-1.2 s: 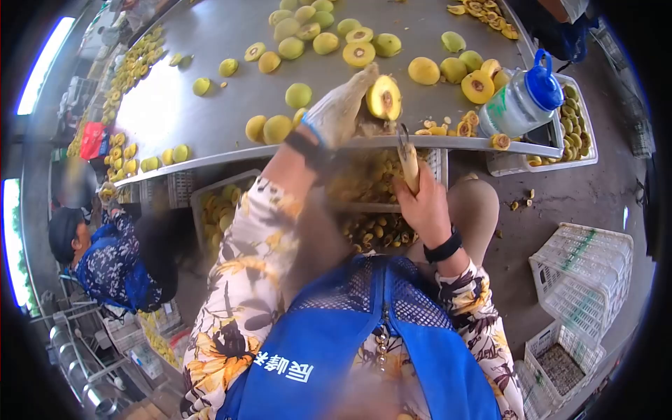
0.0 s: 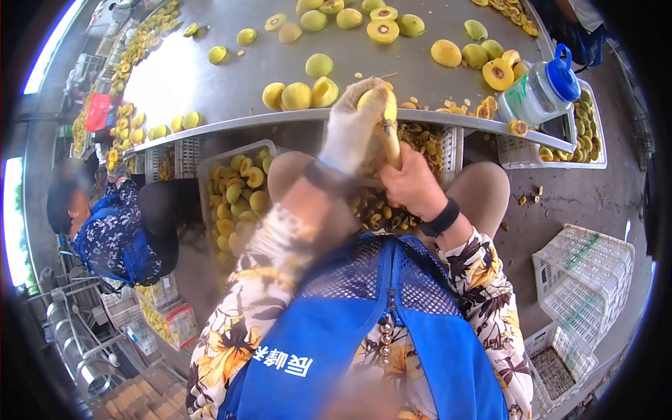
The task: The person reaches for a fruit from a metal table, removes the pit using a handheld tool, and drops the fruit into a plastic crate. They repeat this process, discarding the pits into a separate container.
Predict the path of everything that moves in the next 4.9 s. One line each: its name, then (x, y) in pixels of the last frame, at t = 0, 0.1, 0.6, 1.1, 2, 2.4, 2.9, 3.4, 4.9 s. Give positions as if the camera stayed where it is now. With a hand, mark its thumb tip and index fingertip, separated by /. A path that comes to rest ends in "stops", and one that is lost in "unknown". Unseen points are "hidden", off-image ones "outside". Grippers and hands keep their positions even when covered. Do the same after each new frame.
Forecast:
wooden-handled pitting tool: (391, 142) (382, 145) (374, 133) (395, 155) (412, 106) (376, 150) (377, 156) (405, 125) (366, 161)
yellow peach half: (382, 30) (382, 30) (382, 30) (382, 30) (378, 117) (366, 121) (369, 130) (374, 131) (368, 135)
left hand: (375, 85)/(386, 89) (370, 89)/(379, 93) (351, 70)/(363, 83) (362, 53)/(343, 44) (360, 90)/(377, 87) (342, 99)/(357, 99) (354, 97)/(370, 109) (341, 91)/(376, 99) (354, 107)/(369, 113)
right hand: (383, 165)/(380, 158) (373, 171)/(372, 163) (370, 170)/(364, 159) (393, 171)/(404, 168) (393, 120)/(390, 121) (374, 169)/(385, 160) (379, 181)/(388, 169) (377, 133)/(384, 130) (361, 186)/(363, 173)

